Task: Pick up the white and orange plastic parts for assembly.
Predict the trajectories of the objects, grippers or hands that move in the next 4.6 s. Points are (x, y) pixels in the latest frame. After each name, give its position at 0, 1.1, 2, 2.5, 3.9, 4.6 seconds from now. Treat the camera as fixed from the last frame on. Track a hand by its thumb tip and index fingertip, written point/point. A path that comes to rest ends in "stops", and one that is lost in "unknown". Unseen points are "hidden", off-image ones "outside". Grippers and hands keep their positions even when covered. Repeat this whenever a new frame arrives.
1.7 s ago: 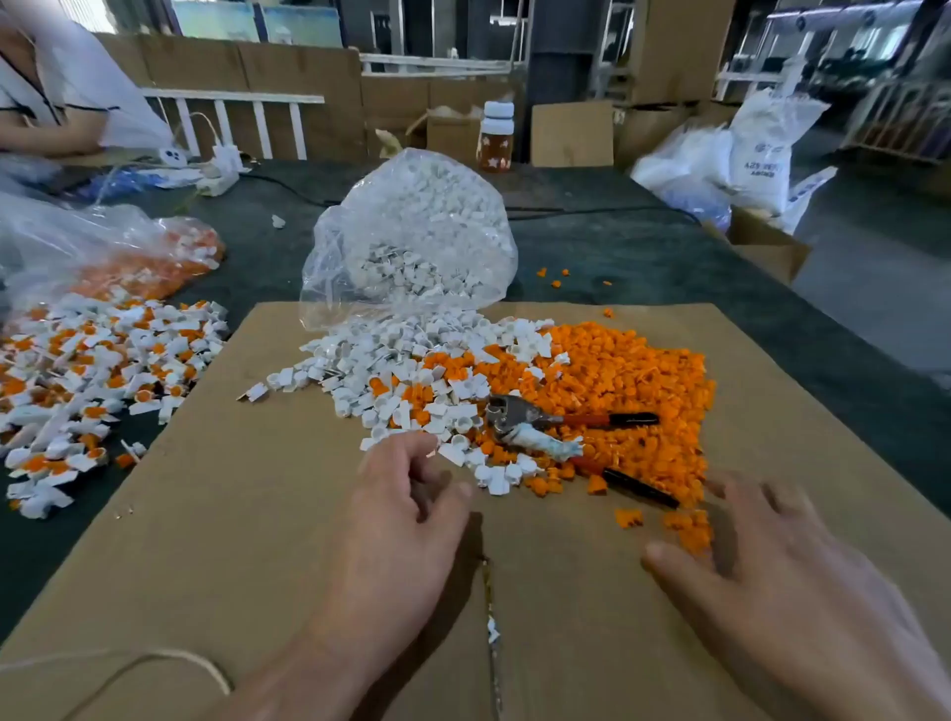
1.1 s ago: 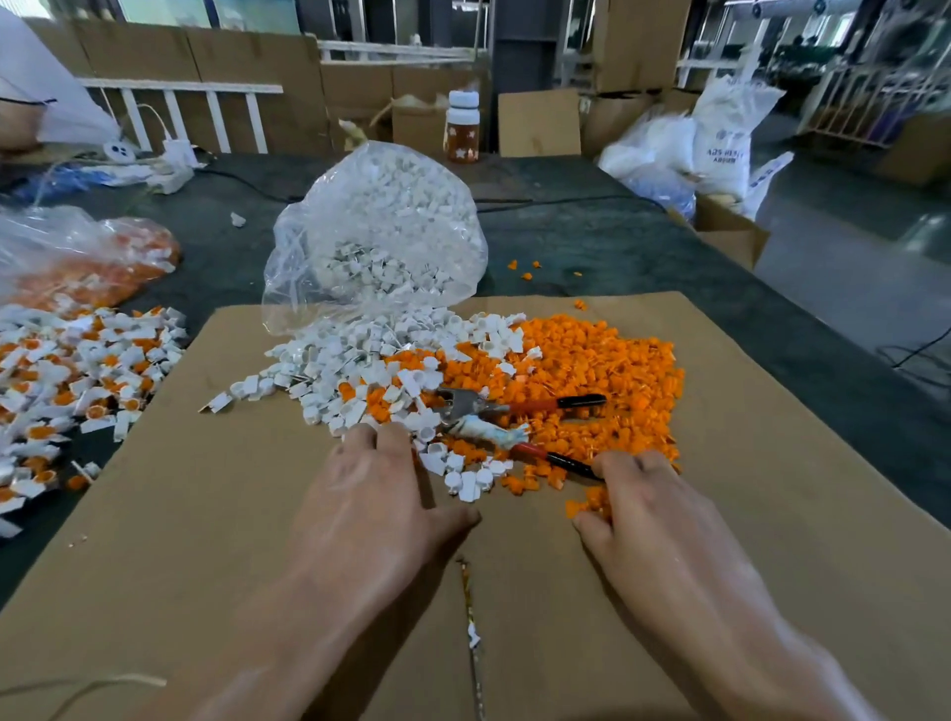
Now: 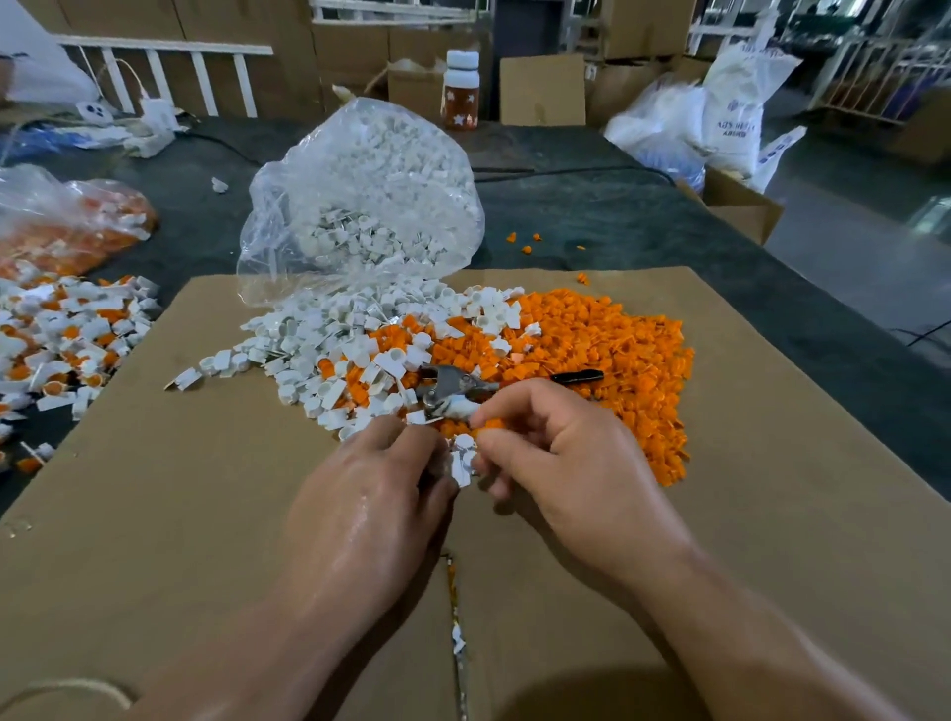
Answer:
small white plastic part: (440, 458) (452, 430) (461, 433) (451, 448) (456, 451) (393, 398)
small orange plastic cap: (492, 425) (485, 418) (479, 438) hidden (472, 463) (405, 403)
left hand: (453, 470)/(443, 466) (464, 453)/(456, 410) (491, 456)/(477, 423) (464, 456)/(455, 442) (465, 465)/(463, 452) (403, 418)/(399, 420)
right hand: (481, 436)/(476, 424) (486, 436)/(478, 412) (483, 441)/(460, 418) (473, 455)/(443, 419) (470, 447)/(462, 453) (523, 445)/(509, 359)

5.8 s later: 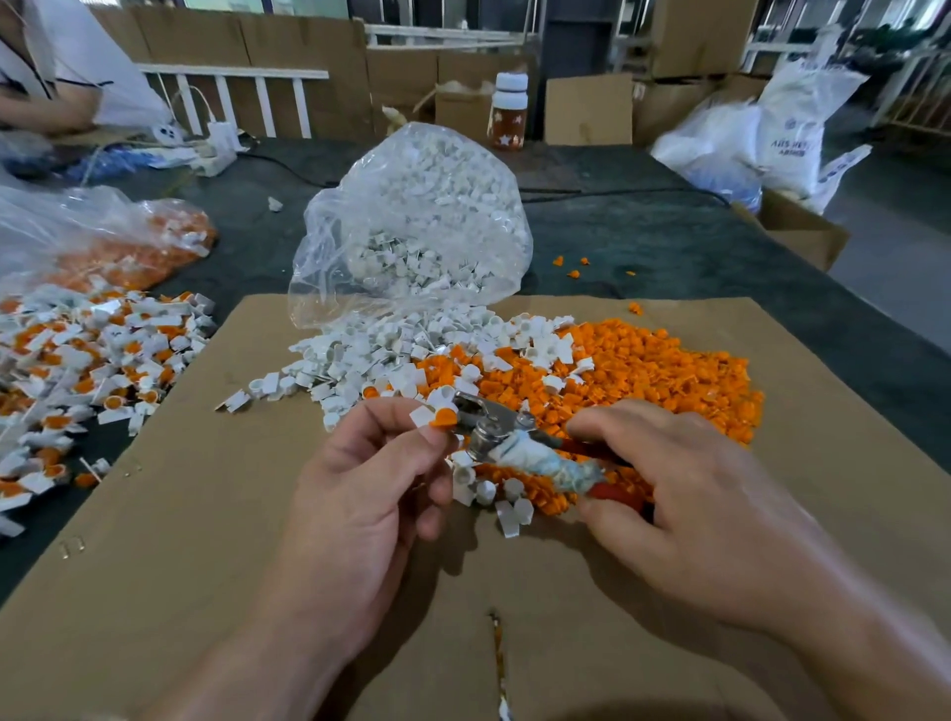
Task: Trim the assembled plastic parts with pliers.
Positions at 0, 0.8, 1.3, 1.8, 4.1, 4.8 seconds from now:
pliers with red and black handles: (538, 452) (545, 465) (544, 471) (549, 442) stops
small white plastic part: (429, 415) (445, 427) (444, 430) (464, 460) (479, 470) (451, 458)
small orange plastic cap: (444, 418) (460, 433) (458, 441) (477, 467) hidden hidden
left hand: (449, 445)/(436, 434) (448, 444)/(444, 443) (467, 445)/(447, 448) (462, 473)/(465, 478) (466, 483)/(478, 491) (452, 472)/(453, 482)
right hand: (577, 506)/(549, 443) (581, 503)/(561, 478) (577, 512)/(590, 512) (555, 481)/(591, 427) unknown

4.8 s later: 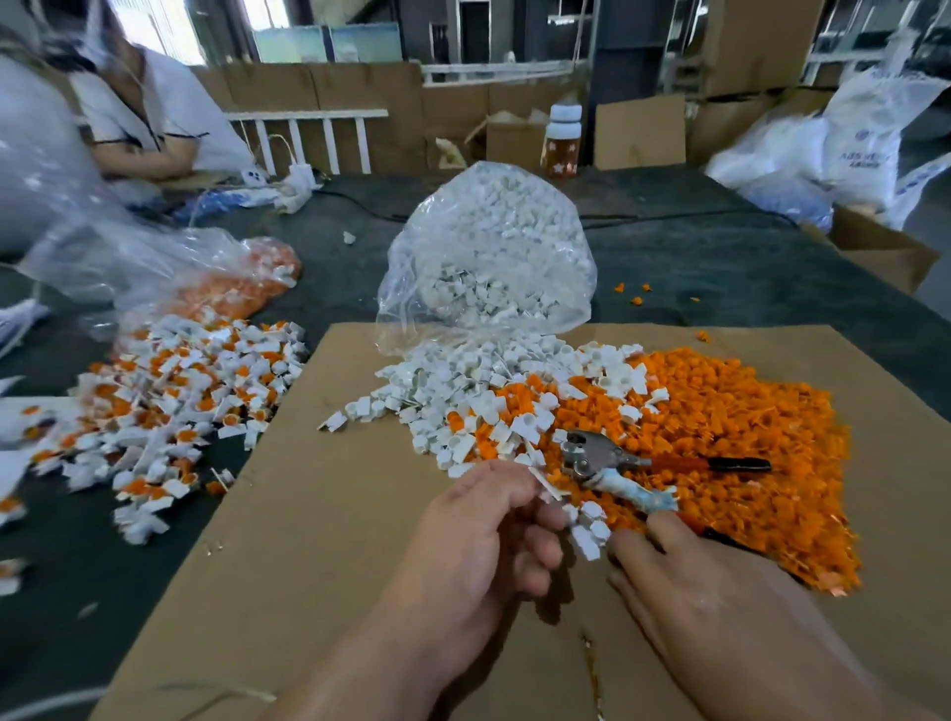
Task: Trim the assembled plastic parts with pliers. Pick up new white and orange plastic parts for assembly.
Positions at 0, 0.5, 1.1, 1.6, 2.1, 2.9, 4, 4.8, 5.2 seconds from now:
small white plastic part: hidden hidden hidden hidden hidden hidden (556, 461) (554, 447) (575, 452)
heap of loose white plastic parts: (475, 391) (475, 391) (489, 397) (502, 411) (514, 428) (516, 432) (519, 404) stops
left hand: (541, 495)/(550, 505) (405, 419)/(397, 404) (394, 357)/(361, 334) (469, 337)/(453, 336) (502, 504)/(460, 381) (527, 532)/(436, 439) (564, 465)/(560, 433) (559, 471)/(556, 450) (592, 489)/(569, 458)
right hand: (649, 624)/(644, 586) (631, 597)/(632, 553) (610, 523)/(595, 496) (618, 558)/(626, 553) (607, 548)/(605, 526) (643, 560)/(632, 544) (665, 508)/(645, 500) (651, 434)/(619, 419) (649, 450)/(623, 454)

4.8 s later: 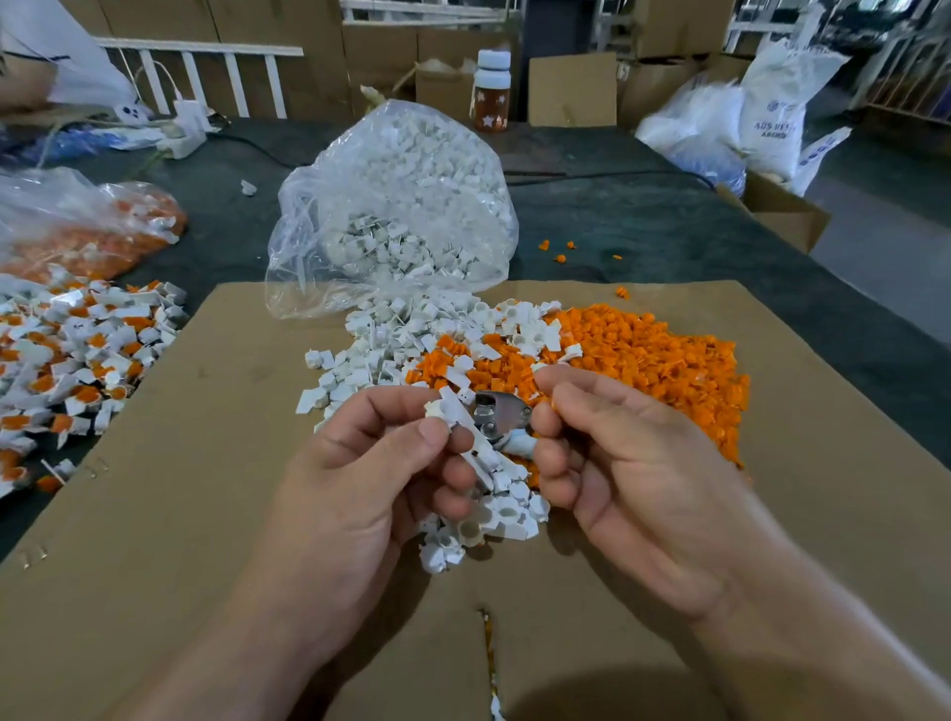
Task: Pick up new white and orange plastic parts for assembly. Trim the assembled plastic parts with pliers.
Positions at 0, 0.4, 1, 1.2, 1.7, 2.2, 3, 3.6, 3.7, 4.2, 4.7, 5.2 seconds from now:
pliers with red and black handles: (517, 424) (517, 424) (517, 424) (517, 424) (517, 424) (517, 424) (537, 437) (560, 394) (572, 366) (528, 446) (527, 451) (534, 458)
small white plastic part: (446, 412) (465, 417) (486, 437) (491, 439) (507, 459) (496, 442) (451, 431) (431, 419) (423, 413) (415, 406) (423, 416) (431, 415)
small orange plastic cap: hidden (546, 434) (531, 429) (527, 428) (517, 443) (505, 458) (464, 440) (444, 425) (438, 417) (430, 415) (437, 427) (446, 428)
left hand: (451, 439)/(449, 416) (479, 457)/(462, 424) (496, 470)/(474, 428) (507, 476)/(486, 430) (506, 480)/(501, 457) (487, 463)/(500, 467) (464, 466)/(444, 464) (462, 467)/(439, 443) (461, 460)/(433, 434) (436, 444)/(427, 428) (436, 447)/(432, 429) (434, 448)/(438, 432)
right hand: (552, 392)/(522, 379) (546, 410)/(518, 416) (535, 419)/(518, 445) (537, 419)/(514, 443) (526, 442)/(510, 450) (513, 454)/(512, 465) (578, 458)/(574, 373) (584, 430)/(584, 391) (590, 415)/(593, 377) (561, 494)/(539, 426) (558, 501)/(537, 433) (562, 503)/(554, 478)

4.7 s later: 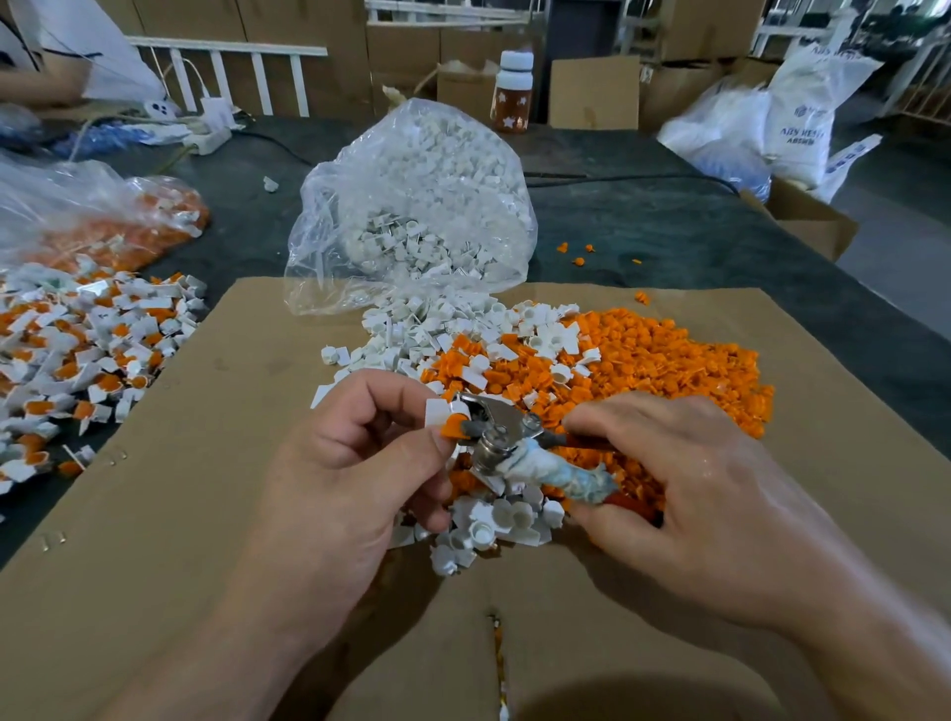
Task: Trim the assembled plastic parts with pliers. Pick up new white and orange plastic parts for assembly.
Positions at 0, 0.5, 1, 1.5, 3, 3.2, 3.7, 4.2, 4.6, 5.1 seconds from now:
pliers with red and black handles: (544, 455) (551, 462) (552, 465) (547, 452) (561, 432) stops
small white plastic part: (440, 415) (448, 415) (451, 416) (445, 408) (537, 503) (528, 497) hidden hidden hidden hidden
left hand: (453, 448)/(448, 429) (450, 448)/(454, 432) (458, 441)/(458, 432) (443, 428)/(448, 430) (538, 477)/(539, 467) (522, 473)/(534, 480) (201, 327)/(241, 320) (409, 428)/(350, 426) (416, 463)/(398, 438) (445, 540)/(398, 482)
right hand: (575, 507)/(554, 437) (579, 510)/(571, 484) (589, 512)/(579, 500) (567, 498)/(572, 447) (531, 495)/(552, 541) (536, 470)/(556, 539) (545, 500)/(569, 492) (536, 511)/(554, 481) (555, 487)/(576, 515) (579, 448)/(545, 431)

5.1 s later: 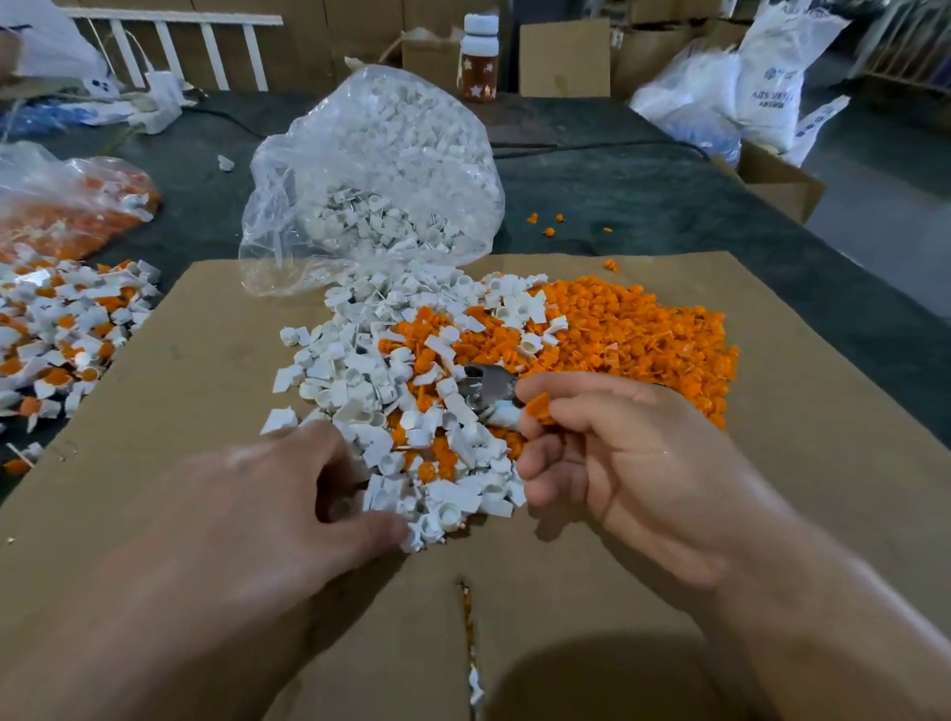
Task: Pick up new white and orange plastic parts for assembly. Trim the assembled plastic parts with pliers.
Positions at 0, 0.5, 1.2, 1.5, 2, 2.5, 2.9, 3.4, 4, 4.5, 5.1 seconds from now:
small white plastic part: hidden (382, 443) (426, 416) (457, 435) (464, 454) (465, 456) (470, 454) (467, 456) (455, 431) (453, 438) (390, 401)
small orange plastic cap: (539, 407) (534, 402) (533, 396) (507, 415) (489, 433) (477, 437) (481, 432) (480, 439) (474, 443) (473, 445) (408, 407)
left hand: (407, 514)/(363, 460) (402, 463)/(384, 423) (432, 429)/(434, 408) (453, 465)/(455, 420) (461, 464)/(478, 420) (464, 467)/(465, 425) (473, 466)/(460, 446) (460, 460)/(454, 453) (451, 454)/(459, 443) (456, 455)/(461, 455) (409, 433)/(414, 410)
right hand: (542, 415)/(506, 400) (535, 414)/(505, 381) (527, 403)/(500, 371) (506, 430)/(480, 390) (505, 433)/(463, 413) (487, 451)/(462, 440) (487, 449)/(474, 438) (487, 453)/(468, 447) (488, 439)/(473, 443) (481, 440)/(468, 439) (532, 455)/(544, 365)

